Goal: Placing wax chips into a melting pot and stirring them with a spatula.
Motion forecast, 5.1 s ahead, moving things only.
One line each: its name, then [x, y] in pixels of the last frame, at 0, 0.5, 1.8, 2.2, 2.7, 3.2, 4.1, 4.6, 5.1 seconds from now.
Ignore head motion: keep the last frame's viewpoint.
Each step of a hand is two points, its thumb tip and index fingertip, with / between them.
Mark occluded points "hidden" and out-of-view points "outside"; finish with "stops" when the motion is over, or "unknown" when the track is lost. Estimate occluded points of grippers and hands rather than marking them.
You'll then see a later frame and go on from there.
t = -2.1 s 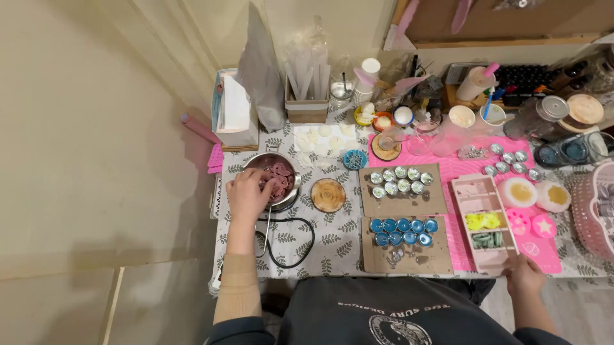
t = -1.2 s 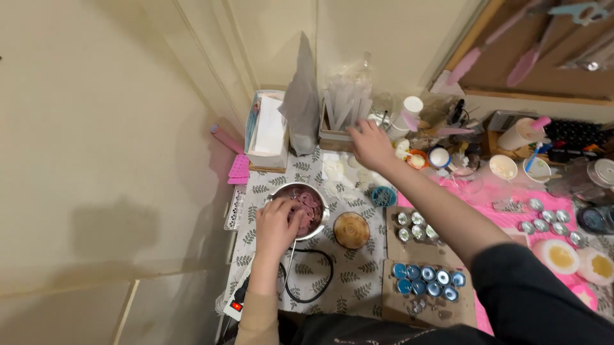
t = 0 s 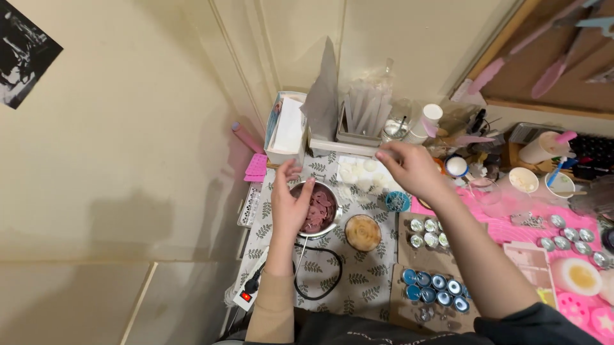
translucent white stick: [343, 149] [340, 190] [340, 197] [341, 198] [343, 202] [347, 200] [340, 200] [322, 182] [321, 183]
left hand: [313, 179]/[294, 161] [334, 198]/[322, 195] [336, 186]/[333, 204] [338, 188]/[334, 205] [336, 186]/[346, 207] [336, 186]/[338, 210] [310, 185]/[345, 208] [282, 185]/[314, 205] [290, 185]/[321, 196]
right hand: [379, 157]/[382, 153] [354, 192]/[359, 186] [344, 182]/[361, 196] [341, 188]/[357, 201] [346, 184]/[358, 201] [352, 173]/[351, 204] [363, 161]/[366, 194] [350, 186]/[346, 206] [351, 191]/[346, 209]

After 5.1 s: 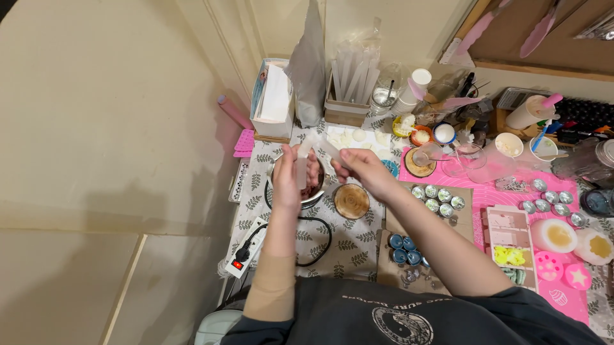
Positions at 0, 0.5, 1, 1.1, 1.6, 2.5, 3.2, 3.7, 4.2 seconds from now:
translucent white stick: [313, 143] [314, 156] [306, 153] [303, 151] [322, 141] [293, 169] [296, 154] [296, 157] [302, 163]
left hand: [282, 143]/[313, 156] [302, 148]/[314, 158] [289, 139]/[305, 152] [280, 139]/[305, 152] [253, 157]/[289, 138] [225, 182]/[249, 167] [300, 171]/[297, 166] [300, 173]/[301, 170] [300, 173]/[296, 170]
right hand: [343, 151]/[338, 170] [329, 161]/[332, 181] [321, 165]/[320, 179] [322, 164]/[321, 174] [340, 137]/[334, 159] [300, 174]/[301, 171] [311, 162]/[305, 167] [312, 167]/[309, 173] [313, 155]/[320, 171]

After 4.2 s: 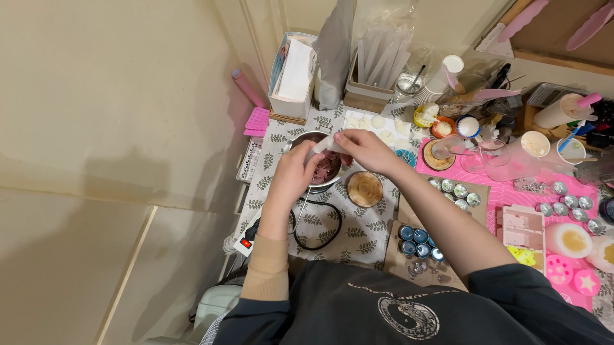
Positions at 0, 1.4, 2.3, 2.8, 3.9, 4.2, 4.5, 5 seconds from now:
translucent white stick: [324, 144] [325, 146] [313, 148] [322, 156] [325, 155] [321, 153] [321, 153] [325, 146]
left hand: [322, 154]/[317, 151] [314, 146]/[321, 158] [307, 148]/[312, 162] [307, 154]/[303, 147] [308, 146]/[315, 143] [301, 136]/[301, 117] [317, 147]/[324, 144] [309, 150]/[306, 151]
right hand: [336, 136]/[340, 154] [322, 138]/[327, 159] [317, 144]/[319, 151] [323, 148]/[318, 143] [331, 140]/[324, 142] [334, 132]/[324, 121] [321, 126]/[317, 129] [318, 150]/[324, 152]

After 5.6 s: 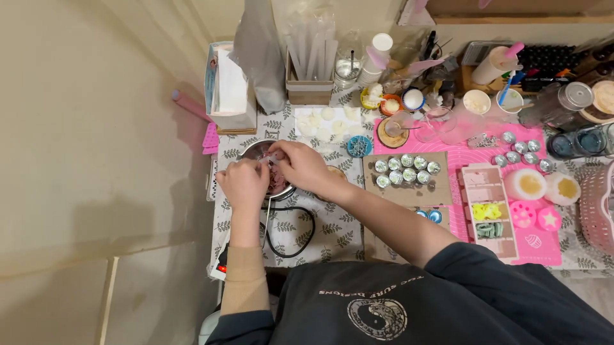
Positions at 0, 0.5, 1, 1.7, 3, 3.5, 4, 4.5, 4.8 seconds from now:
translucent white stick: [272, 158] [270, 162] [271, 161] [281, 157] [273, 153] [274, 160] [243, 169] stops
pink spatula with wooden handle: [422, 69] [422, 69] [422, 69] [422, 69] [426, 48] [356, 169] [314, 174] [309, 157] [292, 159]
left hand: [264, 164]/[260, 171] [266, 161]/[259, 169] [265, 169]/[262, 166] [272, 161]/[262, 165] [260, 163]/[260, 161] [267, 159]/[263, 161] [238, 173]/[237, 168] [241, 201]/[237, 201] [247, 197]/[264, 204]
right hand: [282, 159]/[273, 150] [291, 157]/[280, 151] [291, 157]/[283, 153] [413, 87]/[427, 71] [404, 50]/[404, 50] [359, 159]/[348, 175] [342, 197]/[329, 184] [331, 158]/[304, 156] [300, 163]/[287, 158]

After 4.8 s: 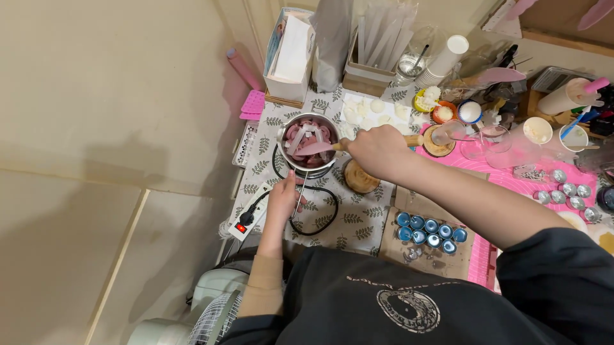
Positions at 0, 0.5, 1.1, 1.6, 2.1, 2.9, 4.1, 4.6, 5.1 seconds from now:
pink spatula with wooden handle: [355, 145] [360, 142] [359, 138] [355, 134] [359, 148] [361, 145] [339, 146] [341, 156] [333, 158]
left hand: [292, 171]/[304, 183] [290, 171]/[305, 186] [308, 184]/[300, 198] [308, 184]/[299, 198] [307, 183]/[301, 198] [288, 176]/[305, 193] [289, 181]/[305, 196] stops
right hand: [362, 151]/[348, 143] [370, 151]/[368, 151] [365, 145]/[368, 147] [356, 144]/[360, 145] [367, 155]/[368, 156] [382, 153]/[358, 130] [346, 149]/[349, 149] [350, 156]/[346, 158] [334, 159]/[334, 158]

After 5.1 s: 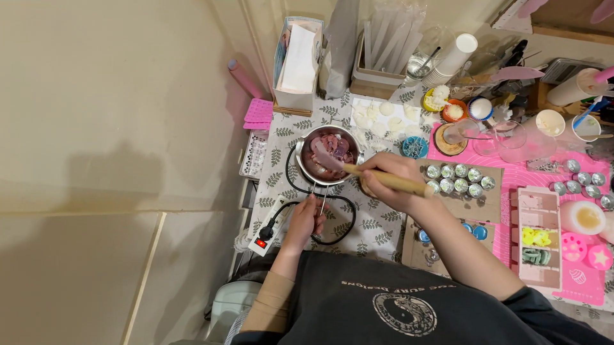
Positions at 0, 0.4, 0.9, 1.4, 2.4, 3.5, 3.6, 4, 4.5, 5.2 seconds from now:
pink spatula with wooden handle: [366, 173] [372, 164] [372, 161] [368, 165] [375, 159] [385, 167] [377, 169] [382, 161] [379, 157] [373, 166]
right hand: [364, 172]/[363, 171] [371, 169]/[371, 162] [378, 166]/[373, 158] [372, 175]/[366, 165] [377, 168]/[372, 159] [382, 173]/[377, 167] [375, 174]/[371, 170] [381, 167]/[374, 160] [379, 163]/[372, 158] [373, 174]/[360, 167]

